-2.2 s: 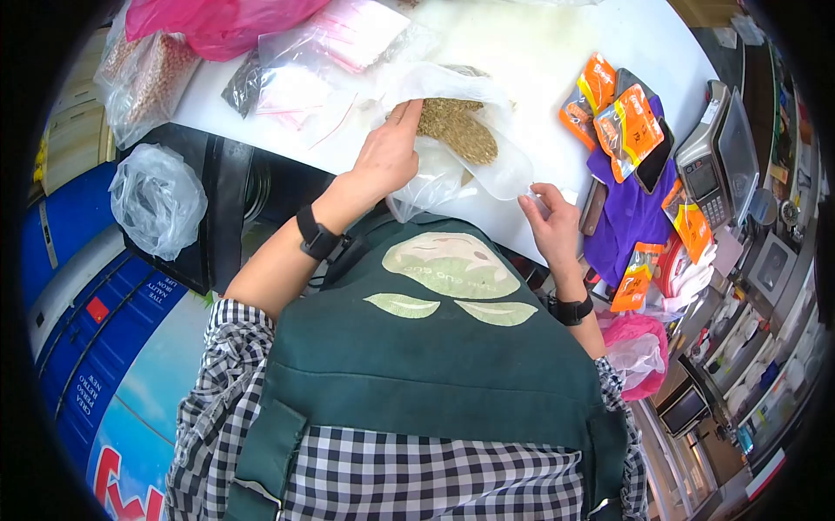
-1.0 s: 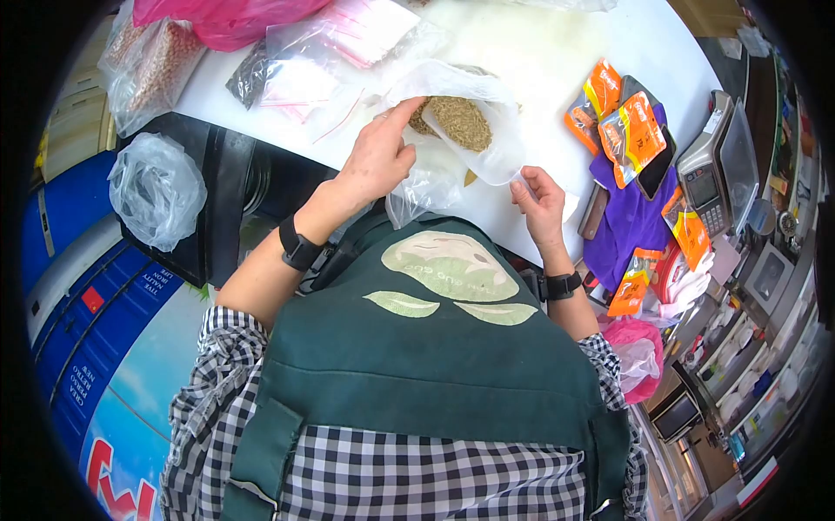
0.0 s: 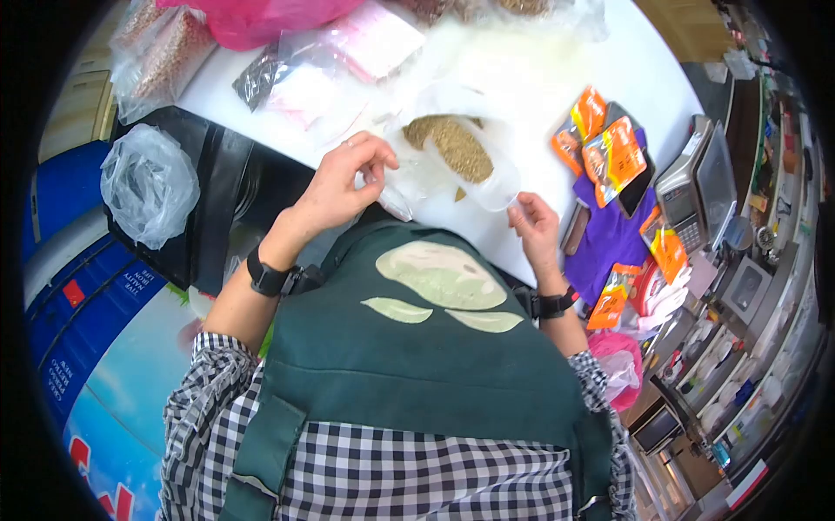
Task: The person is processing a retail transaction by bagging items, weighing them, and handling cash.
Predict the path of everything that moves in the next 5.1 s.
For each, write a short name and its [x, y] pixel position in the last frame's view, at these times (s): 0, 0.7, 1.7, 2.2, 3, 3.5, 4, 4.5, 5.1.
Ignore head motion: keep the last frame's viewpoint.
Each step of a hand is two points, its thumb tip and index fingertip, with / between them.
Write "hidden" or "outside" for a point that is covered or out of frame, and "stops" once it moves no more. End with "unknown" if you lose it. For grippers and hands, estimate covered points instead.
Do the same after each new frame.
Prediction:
translucent plastic scoop: [478, 163] [470, 165] [494, 188] [501, 191] [501, 181] [542, 136] [534, 106] [519, 102] [519, 102]
white plastic bag of dried seeds: [437, 115] [437, 115] [437, 115] [437, 115] [437, 115] [437, 115] [437, 115] [429, 134] [413, 144]
small clear zip bag: [402, 190] [380, 180] [432, 180] [438, 180] [443, 158] [409, 170] [369, 177] [375, 170] [371, 179]
left hand: [375, 186]/[388, 171] [360, 173]/[379, 158] [417, 172]/[435, 151] [428, 170]/[450, 140] [429, 159]/[452, 128] [381, 178]/[411, 148] [371, 153]/[360, 149] [392, 114]/[374, 112] [385, 118]/[378, 122]
right hand: [507, 210]/[511, 202] [501, 205]/[506, 197] [536, 232]/[543, 220] [545, 231]/[560, 218] [563, 221]/[583, 207] [586, 195]/[586, 185] [533, 154]/[544, 153] [470, 123]/[490, 126] [500, 138]/[510, 129]

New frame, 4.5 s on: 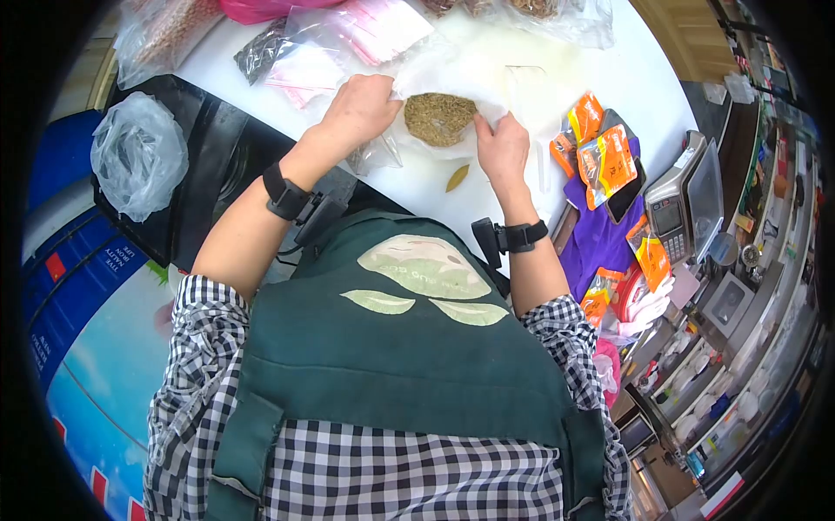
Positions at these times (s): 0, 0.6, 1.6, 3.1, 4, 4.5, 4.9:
white plastic bag of dried seeds: [440, 117] [427, 123] [426, 94] [403, 122] [398, 128] [391, 126] [385, 123]
small clear zip bag: [373, 154] [370, 161] [378, 162] [370, 165] [364, 170] stops
left hand: [396, 99]/[378, 96] [391, 101]/[382, 106] [394, 104]/[384, 113] [382, 112]/[370, 115] [376, 118]/[364, 118] [377, 127]/[367, 125] [372, 122]/[365, 122]
right hand: [473, 116]/[491, 121] [501, 133]/[512, 126] [423, 123]/[420, 102] [435, 140]/[412, 126] [446, 139]/[438, 117] [432, 143]/[422, 122] [413, 144]/[402, 124]

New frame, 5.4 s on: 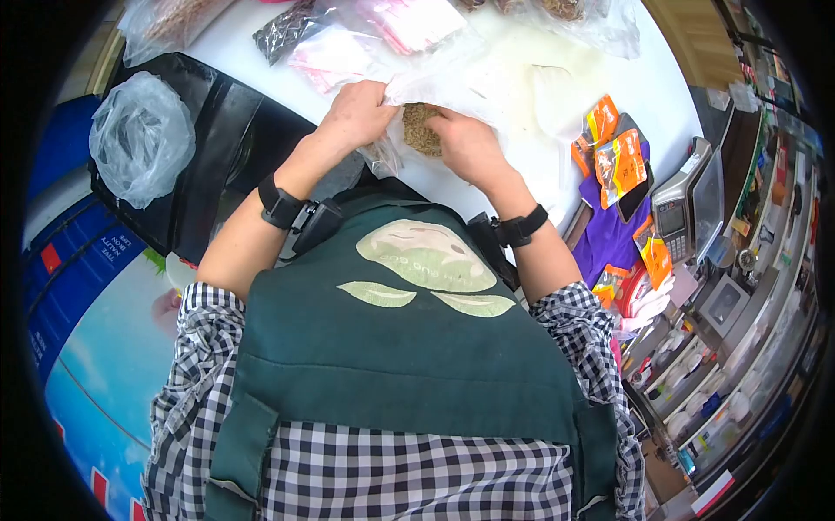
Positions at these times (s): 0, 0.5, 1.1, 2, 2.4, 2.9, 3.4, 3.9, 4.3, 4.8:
white plastic bag of dried seeds: [428, 117] [432, 120] [435, 122] [439, 122] [449, 122] [457, 104] [482, 129] [477, 126] [486, 121] [486, 130]
small clear zip bag: [380, 158] [383, 157] [386, 159] [385, 158] [386, 157] [404, 151] [417, 170] stops
left hand: [395, 103]/[385, 107] [394, 103]/[384, 108] [397, 105]/[389, 109] [395, 106]/[386, 110] [398, 101]/[391, 106] [423, 88]/[409, 103] [446, 114]/[422, 128] stops
right hand: [441, 137]/[423, 126] [449, 135]/[432, 117] [451, 132]/[433, 113] [461, 133]/[446, 115] [491, 116]/[476, 93] [476, 117]/[463, 94] [506, 141]/[511, 121] [490, 148]/[497, 135] [466, 149]/[457, 132] [561, 145]/[583, 142]

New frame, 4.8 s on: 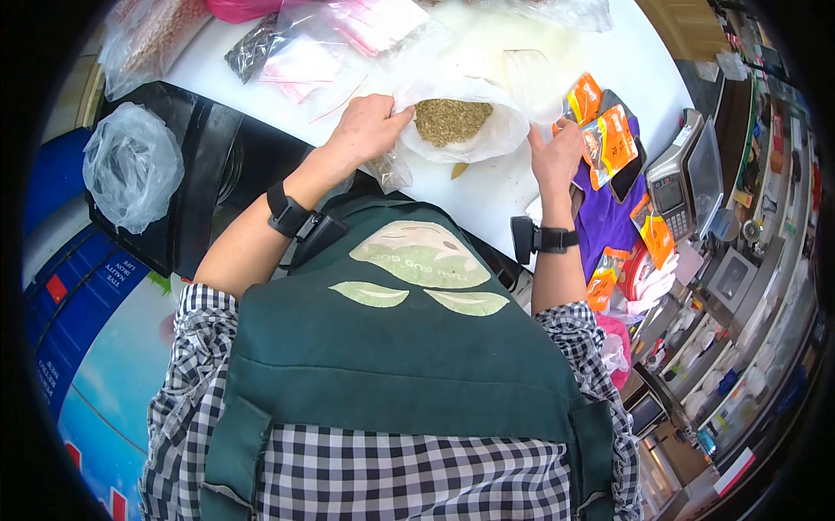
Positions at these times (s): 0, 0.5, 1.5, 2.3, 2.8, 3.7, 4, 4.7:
translucent plastic scoop: [532, 87] [515, 157] [488, 142] [471, 134] [486, 154] [462, 134] [457, 135] [474, 148]
white plastic bag of dried seeds: [455, 120] [450, 116] [455, 113] [447, 107] [442, 113] [436, 107] [432, 100] [427, 97]
left hand: [414, 110]/[389, 131] [414, 103]/[387, 94] [425, 103]/[421, 106] [406, 94]/[405, 96] [401, 105]/[392, 114] [402, 109]/[398, 117] [389, 109]/[377, 101] [391, 151]/[402, 116]
right hand: [540, 127]/[563, 121] [532, 211]/[545, 192] [497, 174]/[518, 170] [487, 170]/[496, 159] [505, 194]/[522, 182] [475, 174]/[492, 167] [477, 177]/[485, 166] [503, 192]/[508, 176]

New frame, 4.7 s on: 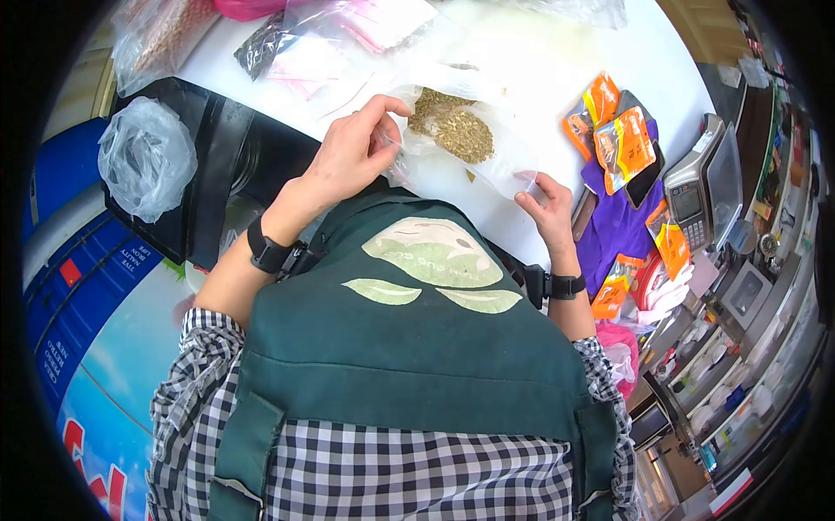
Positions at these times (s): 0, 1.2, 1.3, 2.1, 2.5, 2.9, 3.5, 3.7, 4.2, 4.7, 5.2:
translucent plastic scoop: [483, 148] [489, 155] [489, 156] [481, 166] [470, 173] [455, 179] [501, 149] [488, 141] [503, 123] [558, 122] [535, 106]
small clear zip bag: [393, 159] [425, 147] [426, 147] [426, 153] [426, 155] [431, 149] [412, 148] [388, 147] [365, 142] [373, 140] [376, 140]
left hand: [396, 151]/[407, 115] [416, 150]/[444, 114] [416, 150]/[444, 114] [419, 154]/[449, 116] [420, 157]/[447, 119] [418, 159]/[445, 121] [395, 161]/[426, 120] [367, 161]/[404, 122] [375, 110]/[360, 101] [393, 77]/[382, 80] [400, 73]/[389, 81]
right hand: [513, 194]/[518, 178] [531, 207]/[550, 180] [533, 210]/[555, 181] [533, 224]/[570, 198] [531, 229]/[572, 205] [528, 231]/[571, 206] [553, 203]/[583, 196] [527, 187]/[550, 184] [520, 165]/[550, 163] [563, 167]/[564, 176] [540, 146]/[565, 133]

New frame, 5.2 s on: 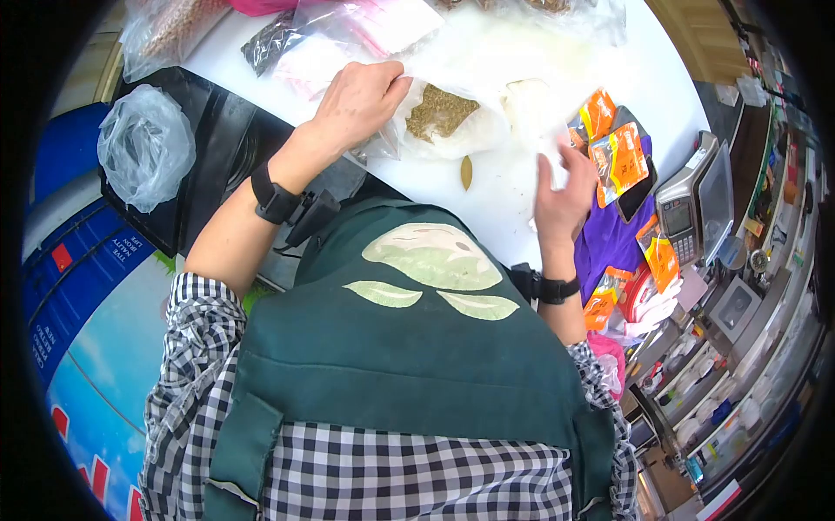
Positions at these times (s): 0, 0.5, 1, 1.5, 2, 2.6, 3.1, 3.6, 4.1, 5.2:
translucent plastic scoop: [535, 117] [516, 93] stops
white plastic bag of dried seeds: [444, 113] [431, 108] [438, 107] [432, 111] [431, 112] [431, 114] [435, 112] [424, 105] [439, 111] [433, 112]
left hand: [406, 79]/[394, 86] [396, 70]/[385, 80] [399, 72]/[386, 80] [399, 72]/[386, 79] [394, 74]/[381, 81] [389, 73]/[379, 83] [393, 74]/[384, 83] [379, 80]/[371, 86] [404, 84]/[387, 86] [400, 86]/[386, 92]
right hand: [536, 157]/[561, 146] [470, 91]/[472, 81] [485, 91]/[490, 88] [476, 90]/[488, 79] [484, 103]/[478, 92] [465, 119]/[483, 101] [485, 115]/[493, 104] [454, 149]/[439, 129] [506, 106]/[512, 89] [433, 144]/[430, 115]

